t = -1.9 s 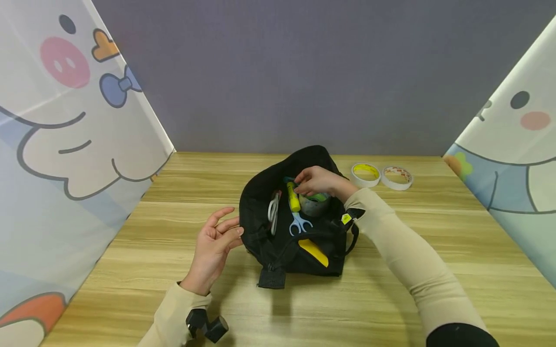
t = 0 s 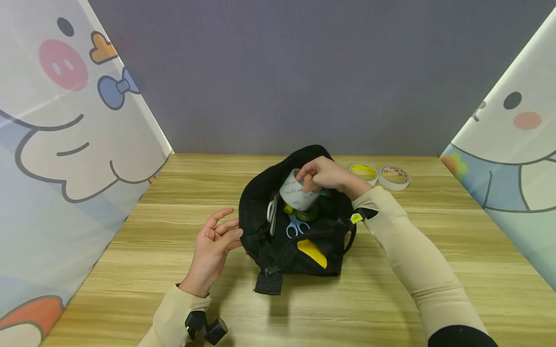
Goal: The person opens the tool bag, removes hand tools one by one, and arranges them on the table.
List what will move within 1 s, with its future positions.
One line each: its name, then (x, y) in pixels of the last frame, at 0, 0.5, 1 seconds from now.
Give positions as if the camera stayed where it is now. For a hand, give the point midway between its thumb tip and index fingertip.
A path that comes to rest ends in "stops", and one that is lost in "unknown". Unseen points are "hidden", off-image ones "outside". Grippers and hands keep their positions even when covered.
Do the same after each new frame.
wide clear packing tape roll: (300, 190) (301, 179) (317, 161)
right hand: (304, 185) (309, 173) (328, 153)

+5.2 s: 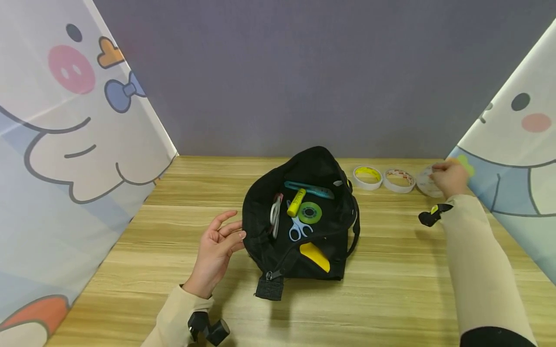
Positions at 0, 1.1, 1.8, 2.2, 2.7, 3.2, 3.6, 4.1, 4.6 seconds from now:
right hand: (440, 172) (414, 140) (350, 140) (318, 147) (292, 166) (287, 196) (292, 208) (289, 212) (280, 199)

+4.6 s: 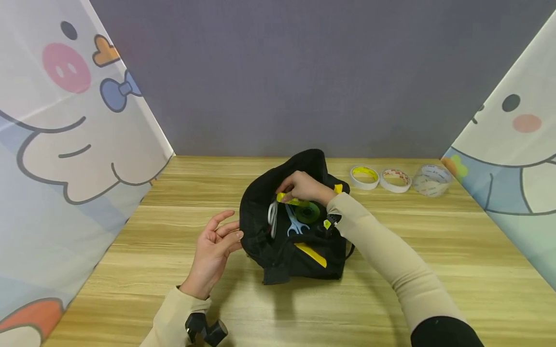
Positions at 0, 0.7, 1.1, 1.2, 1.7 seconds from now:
yellow glue stick: (292, 200) (289, 189) (297, 180) (299, 179) hidden
right hand: (278, 199) (284, 176) (296, 163) (300, 161) unknown

